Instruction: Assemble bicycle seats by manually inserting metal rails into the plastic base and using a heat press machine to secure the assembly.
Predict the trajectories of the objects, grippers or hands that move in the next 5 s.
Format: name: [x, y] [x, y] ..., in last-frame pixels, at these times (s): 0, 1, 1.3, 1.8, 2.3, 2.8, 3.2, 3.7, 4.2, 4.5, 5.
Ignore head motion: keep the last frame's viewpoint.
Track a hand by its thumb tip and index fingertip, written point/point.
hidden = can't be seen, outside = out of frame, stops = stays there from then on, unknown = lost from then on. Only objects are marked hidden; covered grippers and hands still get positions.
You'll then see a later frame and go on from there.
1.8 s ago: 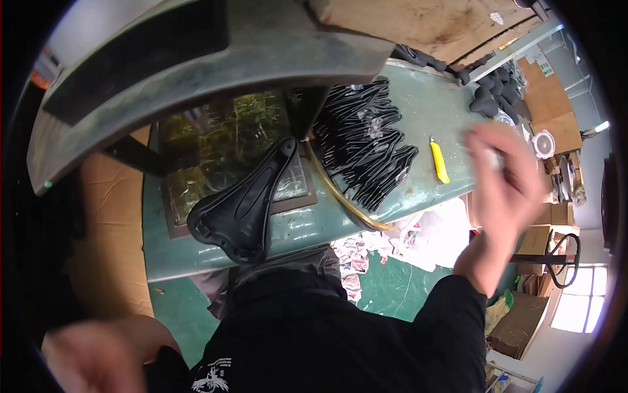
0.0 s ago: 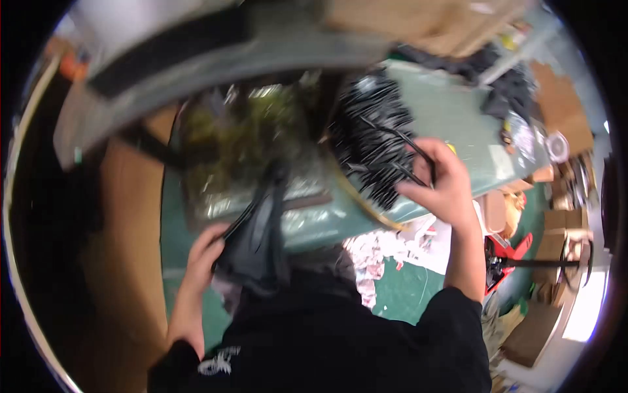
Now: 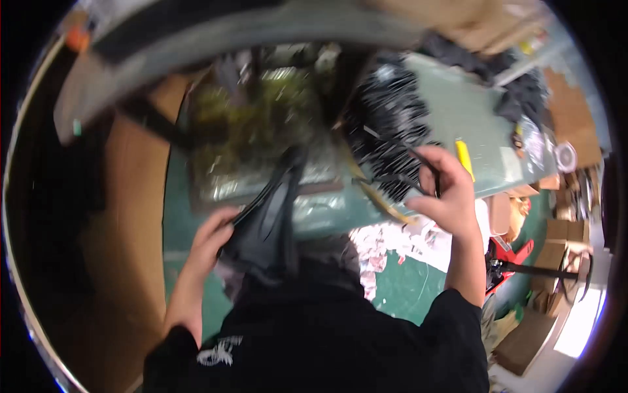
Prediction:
black bicycle saddle: [267, 224] [320, 256] [327, 260] [279, 203] [248, 127] [258, 143] [265, 174] [444, 88] hidden hidden hidden
black metal seat rail: [404, 169] [308, 275] [312, 281] [279, 196] [255, 109] [258, 128] [256, 159] hidden hidden hidden hidden
left hand: [228, 230]/[238, 214] [262, 269]/[278, 238] [267, 274]/[284, 240] [233, 208]/[240, 190] [248, 129]/[239, 134] [249, 138]/[226, 119] [236, 174]/[233, 146] [228, 216]/[236, 195] [159, 197]/[162, 185] [128, 137]/[118, 127] [144, 101]/[138, 94]
right hand: [400, 203]/[410, 153] [314, 274]/[299, 264] [312, 280]/[300, 271] [286, 208]/[312, 137] [271, 133]/[272, 103] [262, 132]/[290, 93] [330, 157]/[321, 108] [448, 132]/[451, 119] [427, 60]/[416, 42] [433, 82]/[418, 65] [436, 91]/[419, 71]

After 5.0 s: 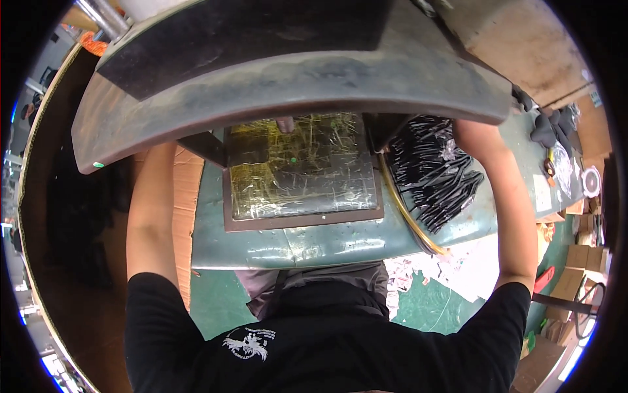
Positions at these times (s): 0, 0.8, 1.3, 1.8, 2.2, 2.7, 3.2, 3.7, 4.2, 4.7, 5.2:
black bicycle saddle with green sticker: hidden hidden [191, 200] [192, 209] [191, 208] [191, 209] [196, 206] [193, 204] [190, 234] [297, 260] [318, 277]
black metal seat rail: hidden [504, 172] [405, 201] [384, 227] [382, 224] [376, 225] [366, 225] [474, 152] [445, 198] [351, 272] [345, 292]
black metal seat rail: hidden hidden [402, 241] [380, 230] [377, 227] [369, 244] [358, 243] hidden hidden hidden hidden
left hand: [188, 107]/[182, 99] [183, 87]/[177, 84] [192, 213]/[184, 218] [176, 209]/[170, 205] [177, 208]/[175, 206] [176, 207]/[169, 203] [176, 206]/[167, 205] [173, 204]/[165, 202] [168, 233]/[173, 231] [266, 258]/[272, 242] [284, 281]/[299, 255]
right hand: [460, 119]/[445, 99] [497, 199]/[505, 173] [406, 226]/[412, 200] [397, 239]/[403, 221] [397, 235]/[404, 220] [390, 244]/[396, 229] [380, 242]/[386, 230] [482, 166]/[492, 160] [461, 204]/[466, 186] [364, 290]/[349, 237] [358, 276]/[348, 267]

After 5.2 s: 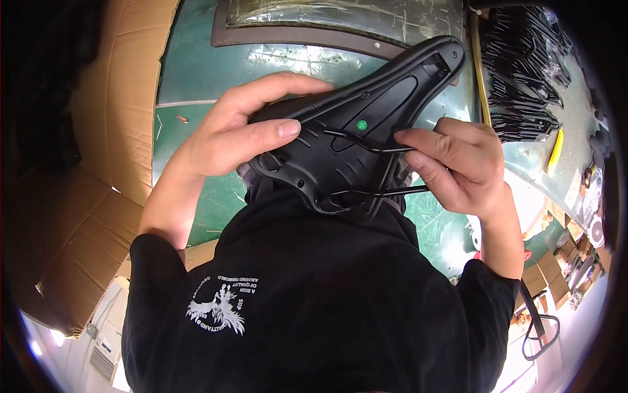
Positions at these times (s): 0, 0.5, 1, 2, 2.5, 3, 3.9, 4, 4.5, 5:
black bicycle saddle with green sticker: [353, 133] [360, 133] [381, 150] [369, 8] outside outside [587, 154] hidden hidden hidden
black metal seat rail: [388, 170] [393, 174] [388, 186] outside outside outside [554, 78] hidden hidden hidden
left hand: [294, 127]/[327, 91] [307, 125]/[335, 91] [318, 160]/[359, 113] [298, 5]/outside outside outside [391, 70]/[415, 23] [377, 68]/[396, 23] [391, 39]/outside [93, 42]/[84, 44]
right hand: [413, 153]/[404, 133] [418, 160]/[413, 136] [389, 194]/[389, 175] [395, 47]/outside outside outside [538, 96]/[566, 90] [587, 139]/[583, 125] unknown

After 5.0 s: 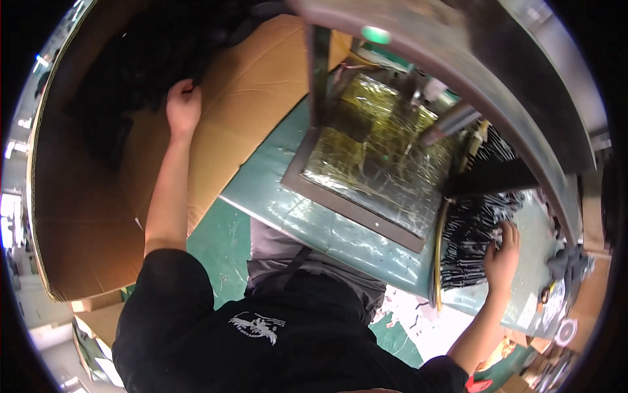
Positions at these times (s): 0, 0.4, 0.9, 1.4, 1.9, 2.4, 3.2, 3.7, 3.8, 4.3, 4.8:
black bicycle saddle with green sticker: hidden hidden [209, 125] [203, 129] [203, 129] [203, 129] [203, 129] [204, 121] [195, 137] [198, 188] [337, 262]
black metal seat rail: hidden hidden hidden hidden hidden hidden [471, 321] [449, 234] [437, 234] [392, 248] [367, 284]
left hand: [196, 89]/[188, 83] [191, 85]/[188, 76] [202, 148]/[198, 131] [339, 196]/[352, 142] [335, 197]/[349, 156] [405, 232]/[432, 197] [383, 218]/[400, 187] [218, 132]/[214, 105] [205, 125]/[192, 101] [170, 201]/[181, 184] [306, 261]/[336, 234]
right hand: [498, 241]/[501, 224] [496, 233]/[503, 218] [508, 239]/[511, 223] [506, 232]/[509, 213] [503, 234]/[507, 208] [509, 238]/[510, 206] [456, 316]/[465, 315] [428, 262]/[442, 241] [419, 262]/[439, 240] [409, 255]/[410, 245] [379, 277]/[378, 262]

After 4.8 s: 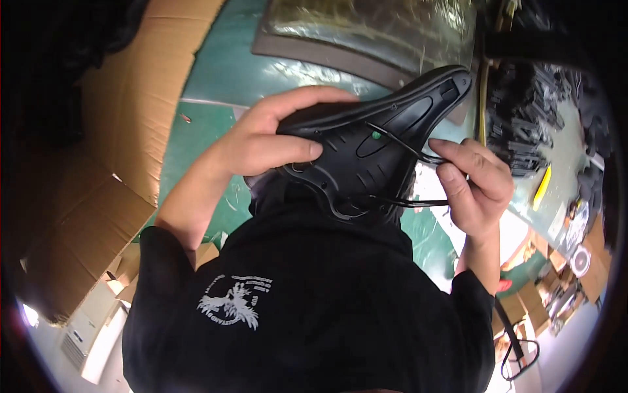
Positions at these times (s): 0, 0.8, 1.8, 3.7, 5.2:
black bicycle saddle with green sticker: [365, 145] [393, 176] [403, 48] [583, 197] hidden
black metal seat rail: [417, 177] [397, 208] [407, 40] [553, 151] hidden
left hand: [316, 152]/[354, 102] [357, 164]/[384, 137] [355, 22]/[357, 12] [417, 98]/[436, 71] [122, 22]/[102, 31]
right hand: [433, 165]/[431, 141] [401, 205]/[403, 187] [413, 67]/[444, 37] [543, 160]/[544, 146] [548, 149]/[553, 127]

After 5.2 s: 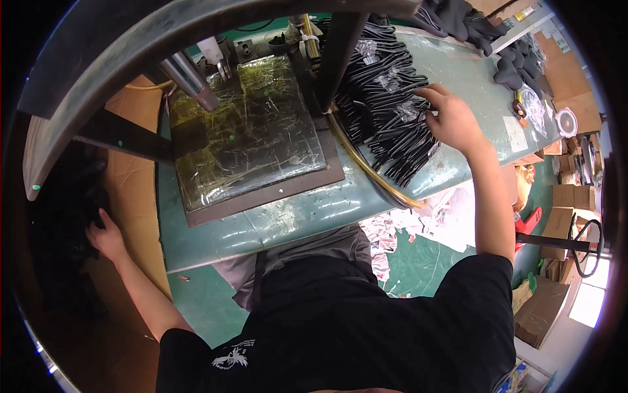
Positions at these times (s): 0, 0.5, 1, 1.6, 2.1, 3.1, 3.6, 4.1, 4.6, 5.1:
black bicycle saddle with green sticker: hidden [98, 213] [141, 225] [274, 253] [291, 253] [302, 258] [254, 166] [240, 129] [245, 135] [349, 219]
black metal seat rail: hidden hidden [381, 180] [303, 255] [322, 266] [309, 275] [254, 156] [237, 113] [244, 123] [324, 180]
left hand: [102, 211]/[90, 219] [104, 219]/[92, 237] [137, 247]/[139, 237] [251, 268]/[255, 234] [263, 269]/[280, 228] [279, 269]/[298, 235] [222, 166]/[229, 157] [229, 128]/[224, 133] [237, 139]/[217, 125] [266, 212]/[278, 190]
right hand: [430, 112]/[418, 92] [427, 143]/[403, 119] [407, 184]/[389, 157] [311, 242]/[299, 227] [330, 248]/[322, 242] [311, 269]/[300, 261] [264, 172]/[274, 123] [252, 130]/[248, 92] [250, 136]/[274, 95] [343, 171]/[344, 139]

